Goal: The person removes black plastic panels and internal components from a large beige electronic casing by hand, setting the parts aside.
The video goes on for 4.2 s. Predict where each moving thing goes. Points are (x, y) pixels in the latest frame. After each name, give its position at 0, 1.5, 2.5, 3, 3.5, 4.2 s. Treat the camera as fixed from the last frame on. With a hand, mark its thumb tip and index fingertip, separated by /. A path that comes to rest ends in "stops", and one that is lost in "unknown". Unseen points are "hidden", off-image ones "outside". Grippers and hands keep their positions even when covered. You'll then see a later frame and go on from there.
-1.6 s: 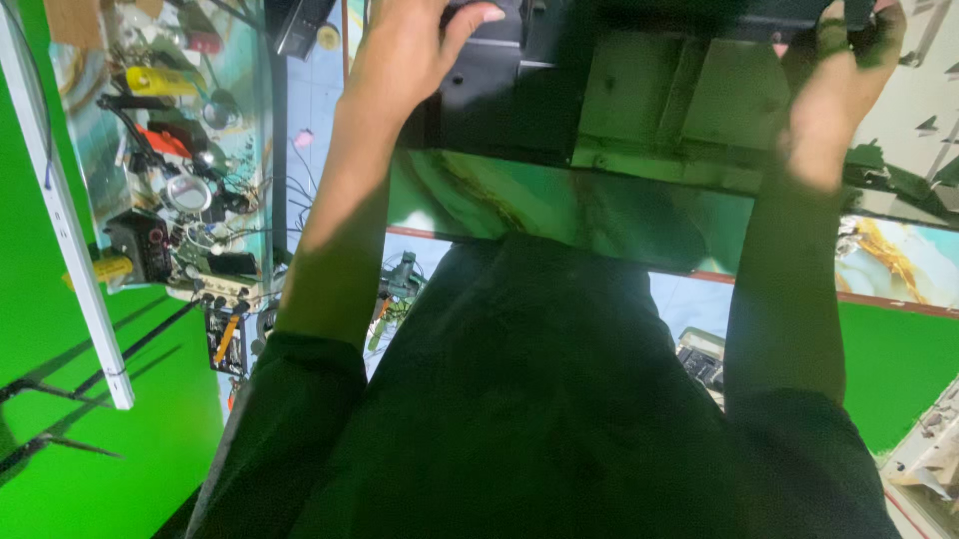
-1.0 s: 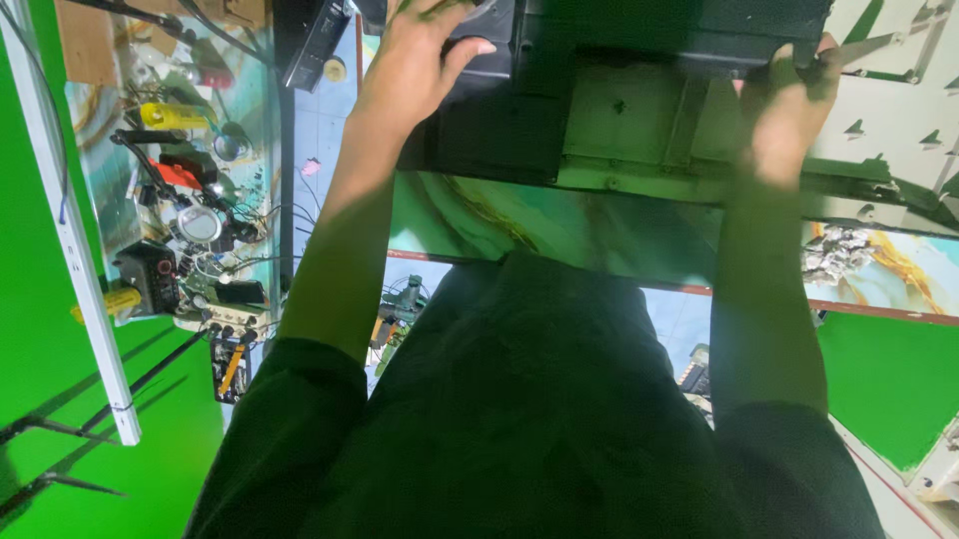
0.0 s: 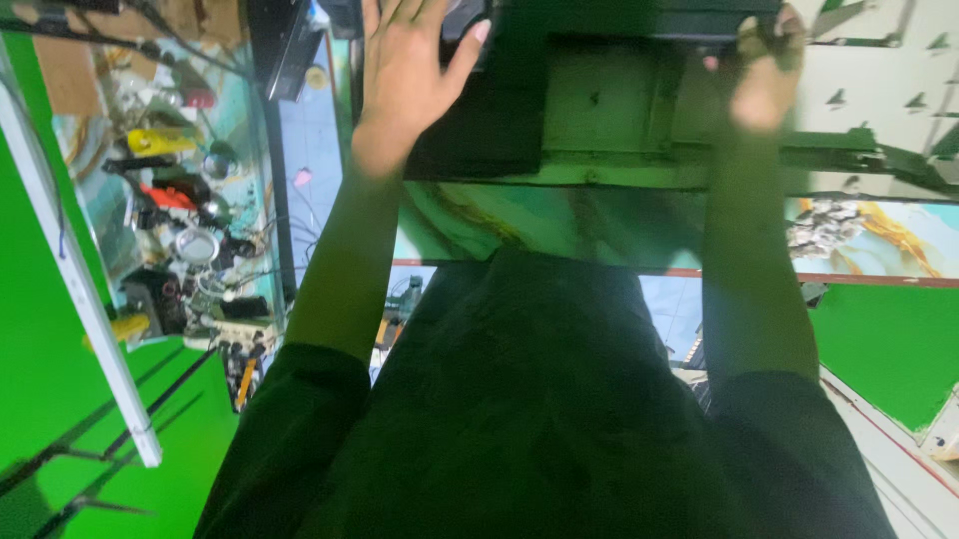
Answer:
black plastic speaker enclosure panel: (524, 22) (585, 11) (540, 183) (528, 194) (452, 119) (592, 124)
left hand: (480, 29)/outside (500, 0)/outside (455, 179)/(423, 181) unknown
right hand: (748, 32)/(776, 11) (784, 24)/(790, 17) (726, 233)/(769, 178) (566, 241)/(578, 215) (543, 216)/(542, 192) (841, 117)/(891, 55)

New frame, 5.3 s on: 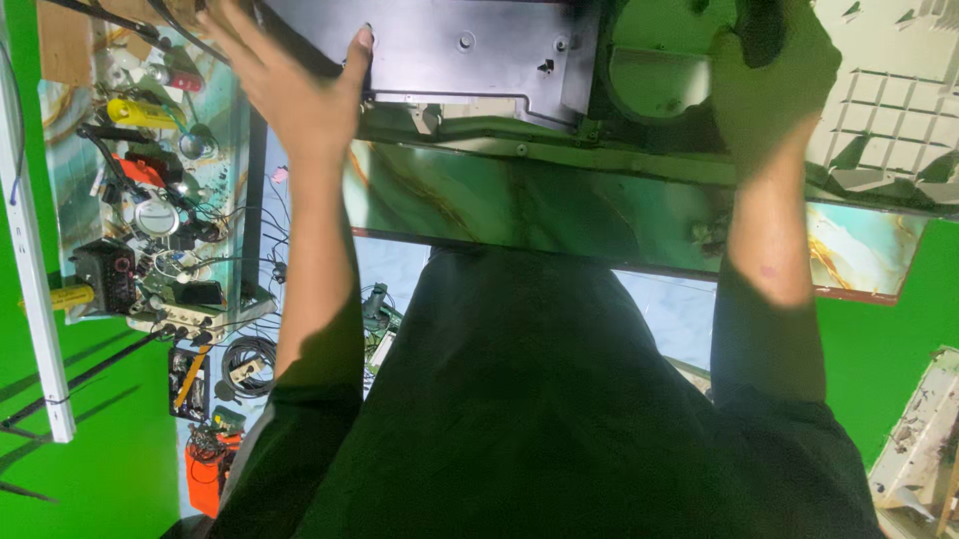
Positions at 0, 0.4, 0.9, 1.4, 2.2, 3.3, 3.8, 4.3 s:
black plastic speaker enclosure panel: (554, 45) (553, 55) (555, 71) (637, 67) (905, 101) (836, 108) (804, 117) (876, 119)
left hand: (365, 42)/outside (297, 42)/(248, 9) (284, 32)/(276, 21) (348, 37)/(339, 21) (669, 12)/outside (674, 29)/(647, 47) (655, 27)/(630, 42) (675, 50)/(654, 61)
right hand: (729, 44)/outside (732, 42)/(752, 18) (755, 96)/(788, 44) (831, 91)/(859, 46) outside unknown

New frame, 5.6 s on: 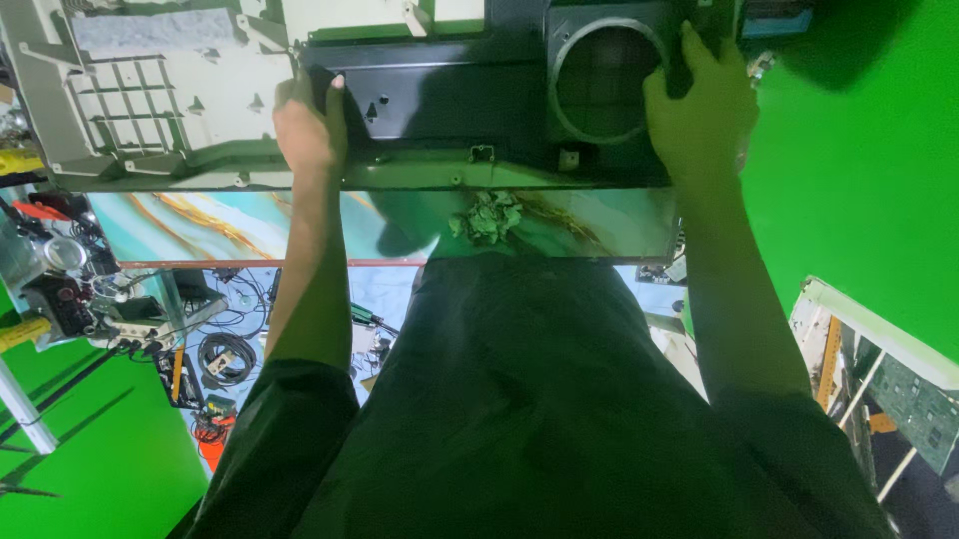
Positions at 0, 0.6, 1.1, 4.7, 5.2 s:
left hand: (341, 79)/(307, 70) (339, 82)/(304, 68) (338, 84)/(309, 70) (462, 121)/(427, 53) (533, 88)/(537, 21)
right hand: (657, 78)/(690, 27) (654, 76)/(690, 23) (651, 78)/(686, 32) (668, 66)/(692, 32) (577, 85)/(612, 10)

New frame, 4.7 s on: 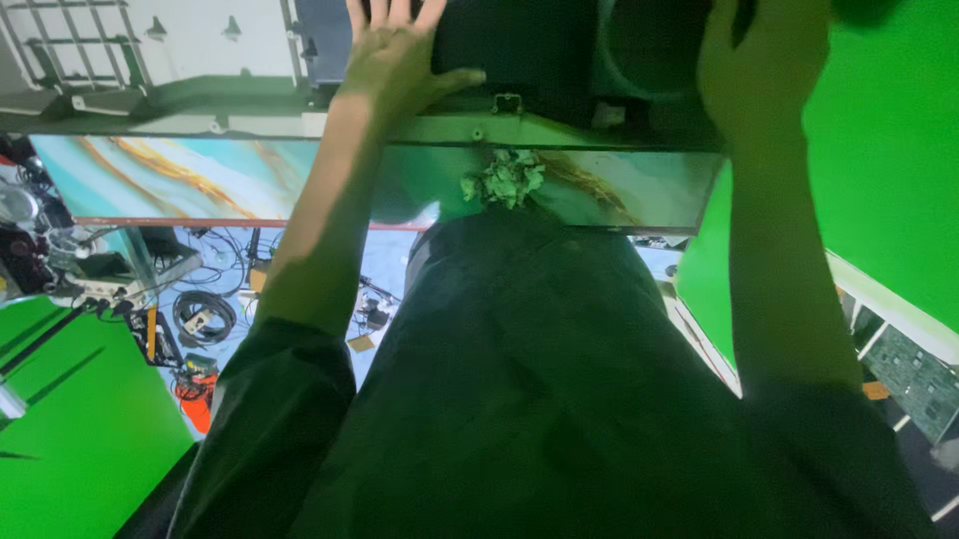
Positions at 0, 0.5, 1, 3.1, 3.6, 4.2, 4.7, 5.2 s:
black plastic speaker enclosure panel: (539, 37) (560, 23) (561, 11) (563, 3) (562, 7) (558, 18) outside outside
left hand: (485, 65)/outside (576, 27)/outside outside outside outside outside (651, 84)/outside (596, 129)/(595, 45)
right hand: (737, 6)/outside (639, 25)/outside outside outside unknown

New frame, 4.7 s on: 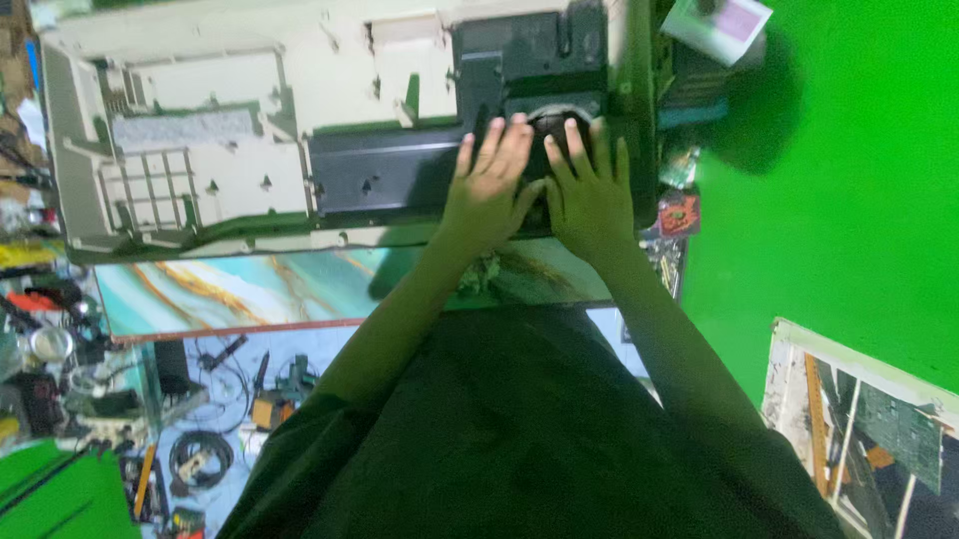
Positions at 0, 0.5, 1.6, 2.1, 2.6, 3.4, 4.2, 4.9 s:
left hand: (544, 180)/(527, 126) (517, 215)/(502, 161) (325, 339)/(309, 304) (324, 382)/(322, 372) (347, 394)/(343, 361) (501, 397)/(498, 366) (456, 434)/(450, 401) (506, 405)/(497, 377)
right hand: (550, 182)/(553, 136) (563, 205)/(602, 155) (548, 323)/(566, 292) (530, 384)/(531, 377) (549, 393)/(557, 365) (691, 381)/(688, 350) (647, 378)/(643, 353) (688, 382)/(683, 348)

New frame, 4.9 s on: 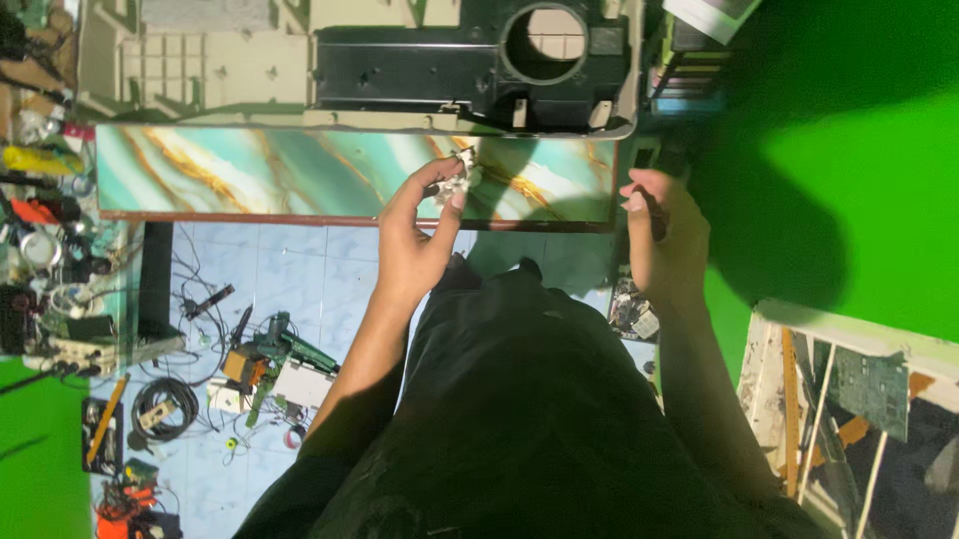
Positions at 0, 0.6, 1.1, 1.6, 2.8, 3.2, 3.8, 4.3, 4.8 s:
left hand: (458, 195)/(452, 164) (503, 92)/(498, 33) (512, 84)/(507, 34) (495, 59)/(492, 16) (525, 59)/(503, 16) (489, 95)/(456, 61) (483, 105)/(456, 61) (467, 92)/(443, 51) (292, 55)/(272, 16)
right hand: (636, 199)/(636, 174) (594, 104)/(624, 53) (572, 98)/(601, 53) (613, 44)/outside (586, 71)/(607, 26) (585, 70)/(604, 27) (584, 69)/(599, 28) (562, 69)/(572, 17) (391, 70)/(387, 26)

